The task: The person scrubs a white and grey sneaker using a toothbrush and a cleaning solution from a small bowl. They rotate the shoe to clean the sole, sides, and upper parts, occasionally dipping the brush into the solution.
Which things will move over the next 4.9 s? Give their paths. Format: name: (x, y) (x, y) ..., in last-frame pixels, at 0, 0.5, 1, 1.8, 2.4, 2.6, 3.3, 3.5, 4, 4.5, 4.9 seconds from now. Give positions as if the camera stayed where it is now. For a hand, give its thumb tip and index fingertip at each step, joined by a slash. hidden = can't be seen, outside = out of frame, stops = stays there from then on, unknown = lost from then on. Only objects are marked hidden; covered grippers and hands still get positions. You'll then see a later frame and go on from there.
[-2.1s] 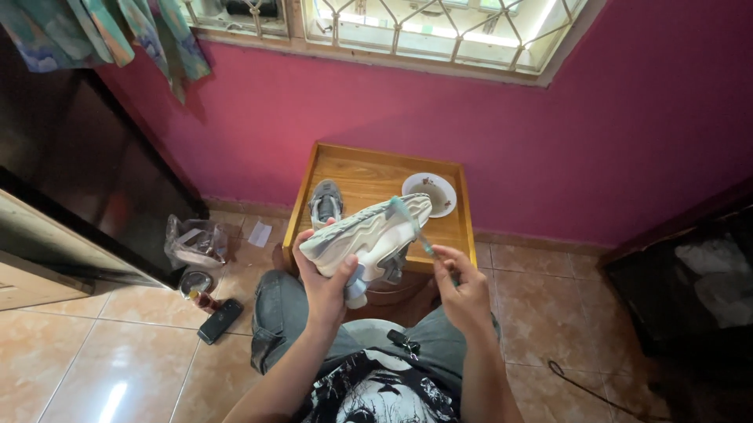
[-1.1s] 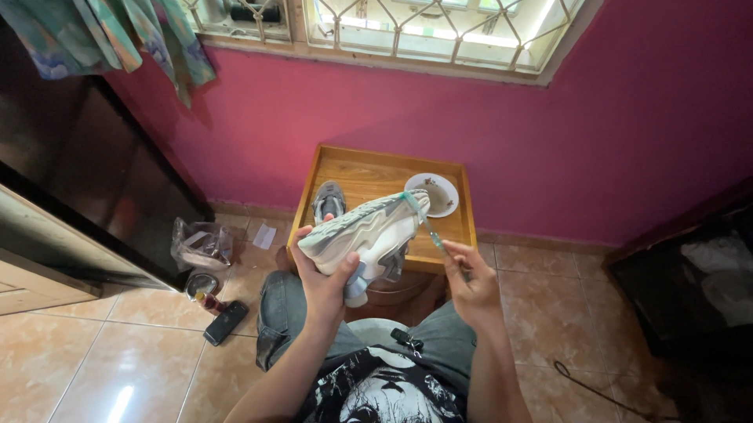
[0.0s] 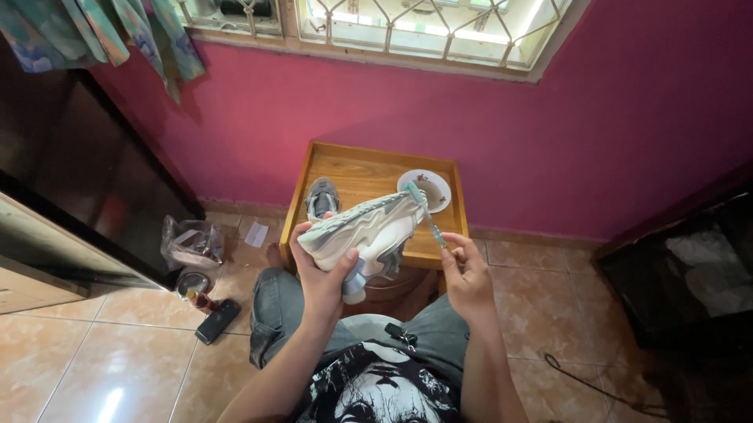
teal toothbrush: (429, 221) (430, 224) (405, 235) (410, 236) (426, 228) (432, 226) (444, 219) (459, 211) (464, 209) (436, 225) (427, 229)
left hand: (361, 249)/(310, 221) (363, 251)/(312, 222) (364, 252)/(313, 223) (366, 252)/(311, 222) (344, 250)/(296, 225) (333, 253)/(290, 229) (329, 253)/(289, 228) (335, 256)/(295, 227) (342, 263)/(300, 228) (345, 259)/(299, 226) (349, 261)/(296, 229)
right hand: (447, 253)/(442, 238) (451, 255)/(443, 239) (425, 265)/(420, 252) (429, 263)/(424, 252) (452, 253)/(447, 238) (449, 257)/(447, 242) (463, 253)/(459, 238) (473, 250)/(470, 233) (478, 248)/(476, 232) (458, 257)/(454, 241) (450, 253)/(441, 243)

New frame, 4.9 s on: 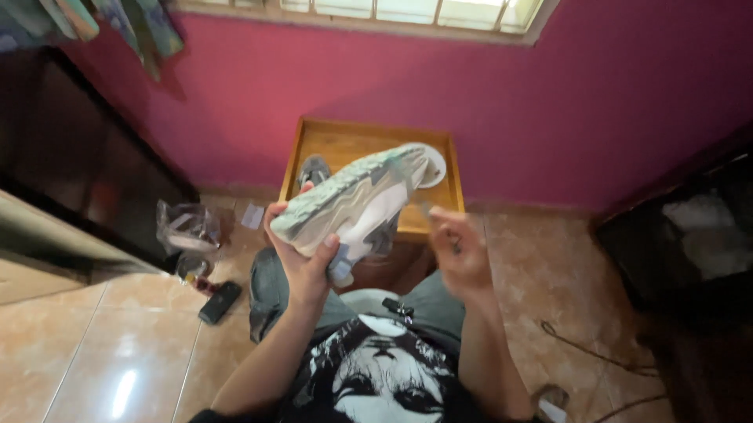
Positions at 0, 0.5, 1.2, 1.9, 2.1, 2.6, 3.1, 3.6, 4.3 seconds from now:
teal toothbrush: (416, 201) (420, 194) (387, 218) (423, 193) (415, 197) (411, 203) (422, 190) (399, 211) (418, 196)
right hand: (440, 224)/(431, 214) (440, 227)/(435, 206) (421, 242)/(411, 228) (440, 228)/(436, 208) (435, 227)/(430, 211) (432, 229)/(427, 212) (439, 228)/(435, 207) (423, 238)/(414, 225) (441, 231)/(435, 211)

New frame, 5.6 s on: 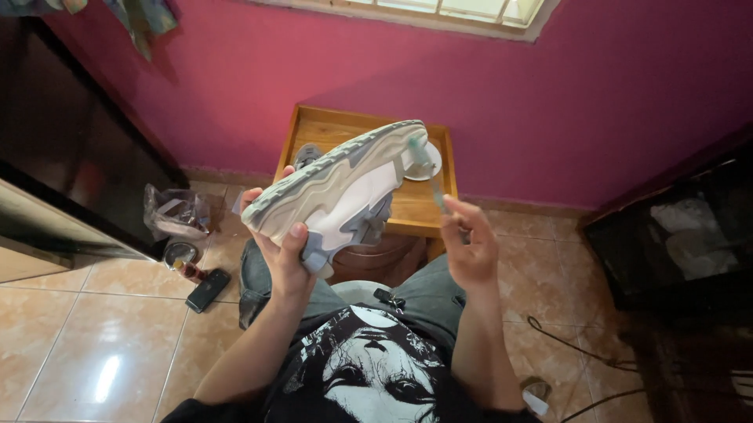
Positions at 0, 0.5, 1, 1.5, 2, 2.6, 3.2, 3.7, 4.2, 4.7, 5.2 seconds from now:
white and grey sneaker: (334, 192) (338, 195) (373, 219) (394, 232) (385, 224) (370, 236) (357, 247) (331, 234) (347, 250) (342, 251) (358, 261)
teal toothbrush: (432, 180) (451, 166) (502, 191) (524, 202) (477, 202) (436, 206) (417, 193) (394, 199) (372, 239) (377, 235) (384, 231)
left hand: (302, 223)/(257, 189) (299, 229)/(256, 190) (302, 248)/(290, 195) (328, 254)/(319, 198) (354, 250)/(314, 188) (346, 296)/(328, 181) (347, 292)/(288, 199) (343, 276)/(268, 207) (356, 300)/(315, 206) (348, 310)/(305, 207) (358, 315)/(331, 204)
right hand: (449, 218)/(446, 199) (459, 208)/(460, 190) (464, 220)/(457, 220) (468, 228)/(460, 204) (451, 214)/(416, 194) (429, 221)/(397, 218) (417, 224)/(390, 219) (403, 237)/(380, 233) (396, 262)/(394, 246) (405, 256)/(402, 246) (410, 250)/(410, 247)

